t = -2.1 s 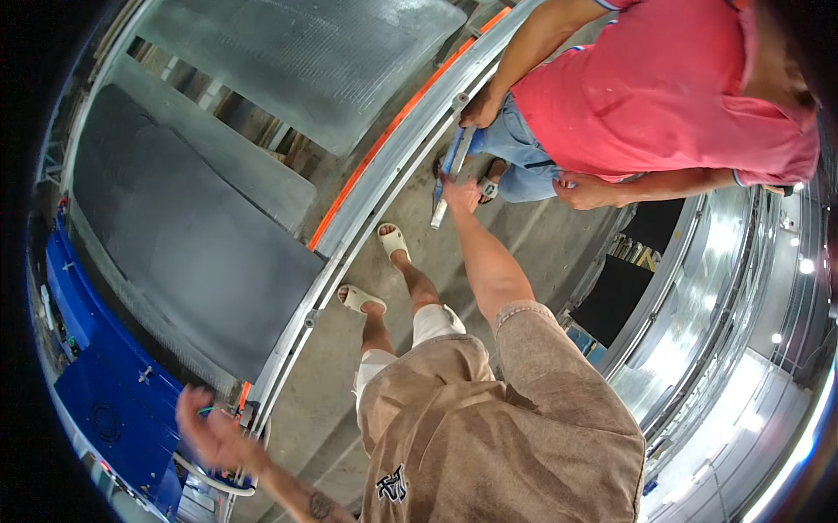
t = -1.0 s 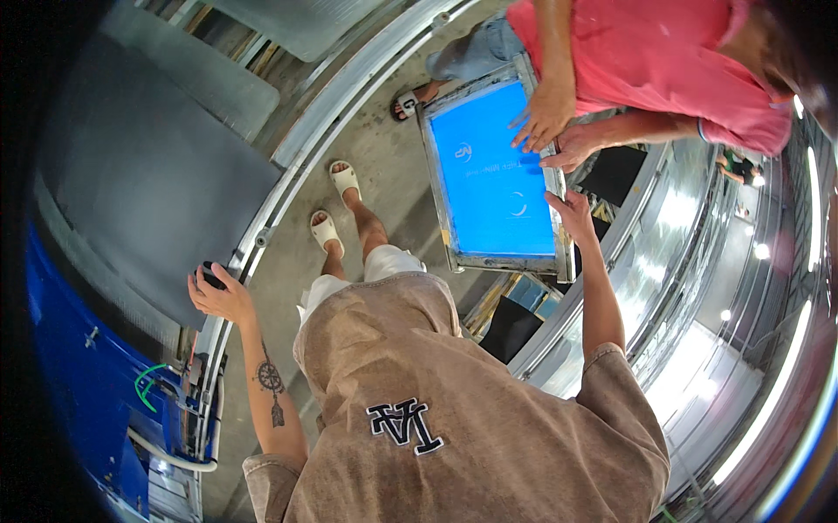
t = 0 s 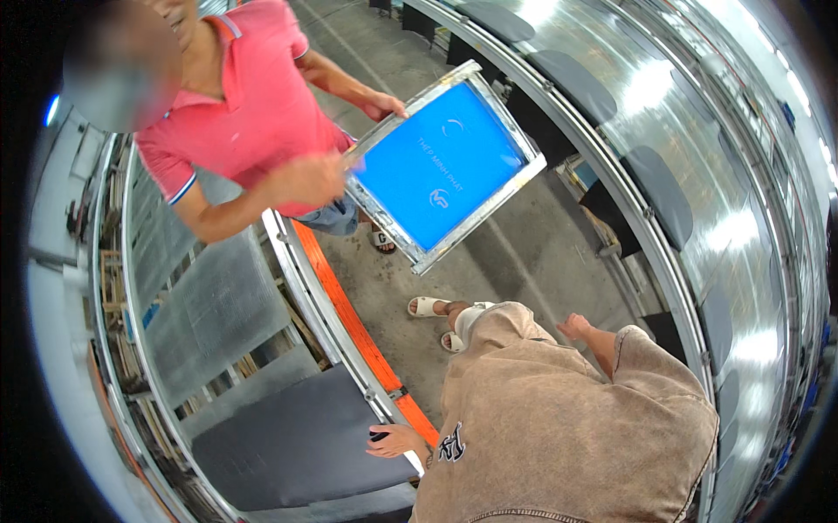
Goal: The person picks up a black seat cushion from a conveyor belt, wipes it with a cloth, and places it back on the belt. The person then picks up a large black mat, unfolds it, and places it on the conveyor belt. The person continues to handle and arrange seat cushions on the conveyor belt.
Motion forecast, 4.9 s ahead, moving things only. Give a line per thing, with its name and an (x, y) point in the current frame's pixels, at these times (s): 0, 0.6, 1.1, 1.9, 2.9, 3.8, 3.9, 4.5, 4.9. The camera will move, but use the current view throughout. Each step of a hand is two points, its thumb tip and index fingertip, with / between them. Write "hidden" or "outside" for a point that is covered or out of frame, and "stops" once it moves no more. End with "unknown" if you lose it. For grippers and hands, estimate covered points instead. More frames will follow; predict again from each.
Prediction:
left hand: (371, 429)/(367, 444) (360, 429)/(356, 444) (319, 343)/(296, 352) (328, 304)/(301, 308) (325, 298)/(297, 301) (342, 265)/(319, 258) (354, 259)/(330, 250) (524, 242)/(511, 220) (566, 328)/(557, 313)
right hand: (557, 327)/(570, 329) (527, 334)/(537, 334) (527, 318)/(529, 322) (533, 331)/(531, 341) (522, 375)/(525, 394) (482, 410)/(476, 412) (481, 416)/(475, 417) (518, 419)/(509, 421) (555, 424)/(547, 426)

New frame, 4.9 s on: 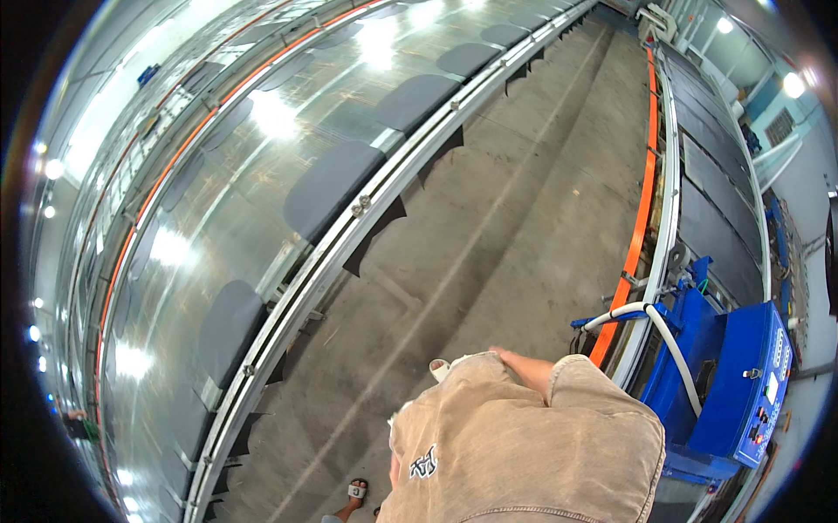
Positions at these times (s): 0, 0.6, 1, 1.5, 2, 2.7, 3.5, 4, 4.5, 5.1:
green cloth with tape strips: hidden hidden hidden hidden (459, 103) (459, 103) (459, 103) (459, 103) (458, 103) (464, 30)
left hand: (375, 418)/(368, 422) (461, 232)/(459, 207) (500, 136)/(499, 103) (435, 73)/(447, 75) (424, 111)/(428, 116) (411, 151)/(411, 158) (402, 146)/(401, 158) (401, 138)/(404, 143) (400, 144)/(402, 148) (402, 149)/(398, 158)
right hand: (483, 357)/(489, 359) (535, 174)/(482, 161) (498, 95)/(455, 91) (447, 105)/(441, 100) (485, 113)/(488, 121) (518, 139)/(519, 143) (454, 93)/(463, 91) (456, 93)/(462, 99) (461, 93)/(465, 96) (464, 15)/(461, 16)

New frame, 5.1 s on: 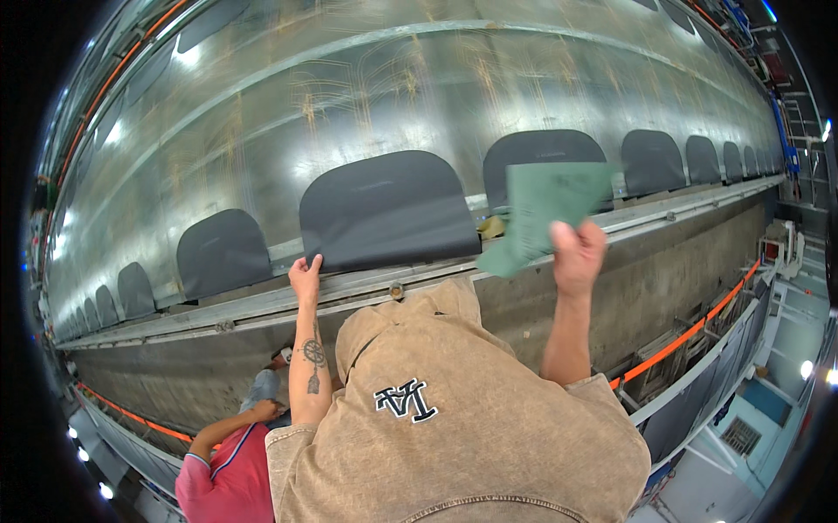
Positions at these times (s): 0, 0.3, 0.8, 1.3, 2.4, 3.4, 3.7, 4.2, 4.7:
green cloth with tape strips: (547, 209) (651, 217) (493, 250) (487, 231) (156, 356) (137, 346) (134, 351) (138, 463) (167, 515)
black seat cover sheet: (388, 209) (380, 206) (382, 209) (386, 203) (193, 452) (154, 484) (154, 493) (167, 501) (171, 487)
left hand: (318, 256)/(313, 256) (321, 260)/(305, 257) (324, 253)/(326, 257) (328, 238)/(329, 237) (218, 483)/(217, 477) (166, 491)/(166, 491) (168, 505)/(171, 507) (170, 510)/(176, 516) (163, 501)/(168, 505)
right hand: (564, 224)/(558, 213) (636, 257)/(618, 213) (488, 212)/(489, 224) (472, 220)/(475, 223) (133, 383)/(136, 381) (131, 360)/(131, 361) (128, 366)/(131, 364) (134, 461)/(135, 461) (163, 510)/(164, 510)

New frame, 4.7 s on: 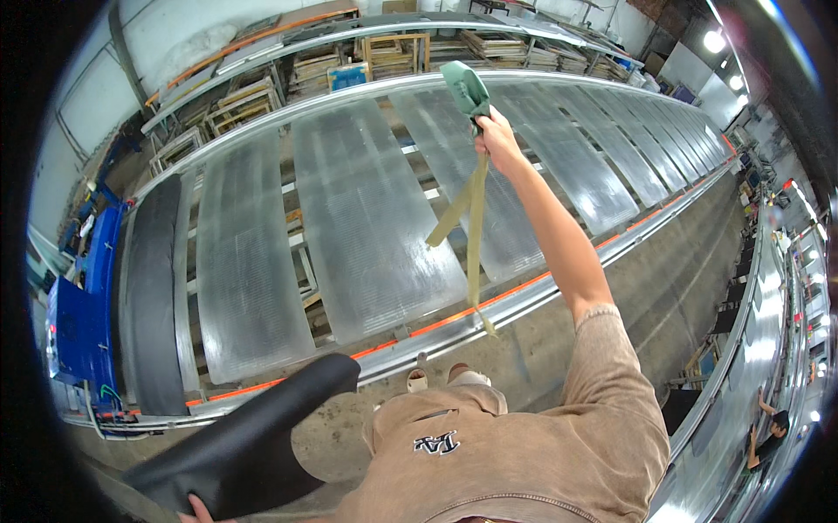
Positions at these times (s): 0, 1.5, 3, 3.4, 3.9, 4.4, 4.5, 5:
green cloth with tape strips: (466, 94) (487, 159) hidden hidden hidden hidden hidden hidden
black seat cover sheet: (249, 445) (394, 499) hidden hidden hidden hidden hidden outside
left hand: (185, 488)/(166, 481) outside unknown
right hand: (478, 117)/(473, 116) (376, 334)/(390, 370) outside unknown

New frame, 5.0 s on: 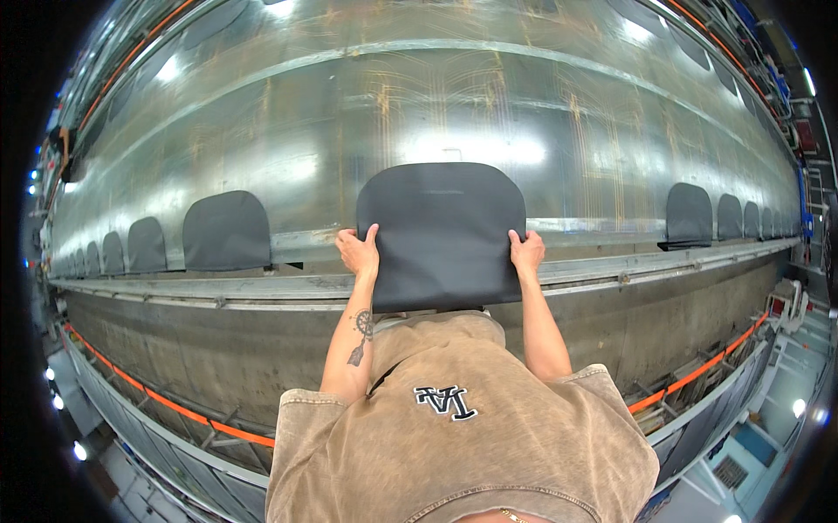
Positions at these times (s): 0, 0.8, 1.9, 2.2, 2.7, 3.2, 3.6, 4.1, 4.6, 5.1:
black seat cover sheet: (440, 235) (444, 236) (212, 275) (234, 255) (232, 254) (187, 268) (114, 329) (125, 289) (158, 261) (152, 263)
left hand: (373, 225)/(351, 232) (381, 226)/(373, 228) (172, 277)/(177, 273) (202, 258)/(197, 258) (195, 251)/(199, 251) (173, 257)/(178, 266) (110, 352)/(113, 349) (108, 284)/(111, 281) (141, 261)/(139, 260) (135, 259)/(140, 260)
right hand: (512, 230)/(526, 232) (523, 213)/(524, 219) (257, 260)/(265, 258) (278, 253)/(287, 249) (274, 247)/(282, 246) (201, 266)/(212, 279) (130, 352)/(133, 348) (138, 278)/(143, 278) (177, 262)/(183, 259) (167, 260)/(173, 262)

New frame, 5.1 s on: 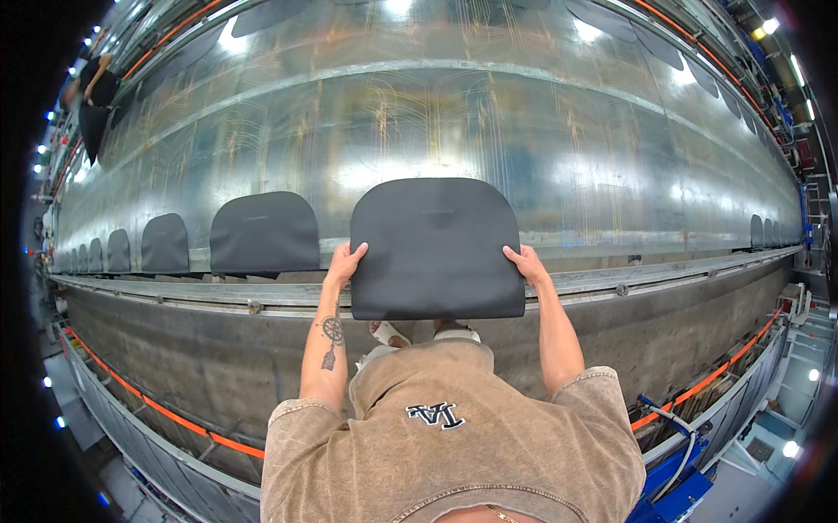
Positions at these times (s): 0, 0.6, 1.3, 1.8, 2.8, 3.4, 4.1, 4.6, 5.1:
black seat cover sheet: (436, 248) (271, 334) (220, 284) (264, 257) (170, 273) (122, 308) (173, 260) (165, 261) (86, 349)
left hand: (364, 239)/(369, 243) (200, 362)/(193, 339) (172, 286)/(177, 285) (222, 257)/(215, 253) (156, 278)/(164, 280) (102, 308)/(107, 308) (152, 256)/(151, 259) (149, 245)/(153, 244) (97, 379)/(101, 375)
right hand: (506, 244)/(501, 249) (358, 379)/(373, 368) (266, 281)/(275, 277) (318, 259)/(334, 254) (189, 290)/(202, 302) (143, 303)/(148, 301) (198, 258)/(208, 254) (162, 240)/(170, 243) (74, 317)/(75, 302)

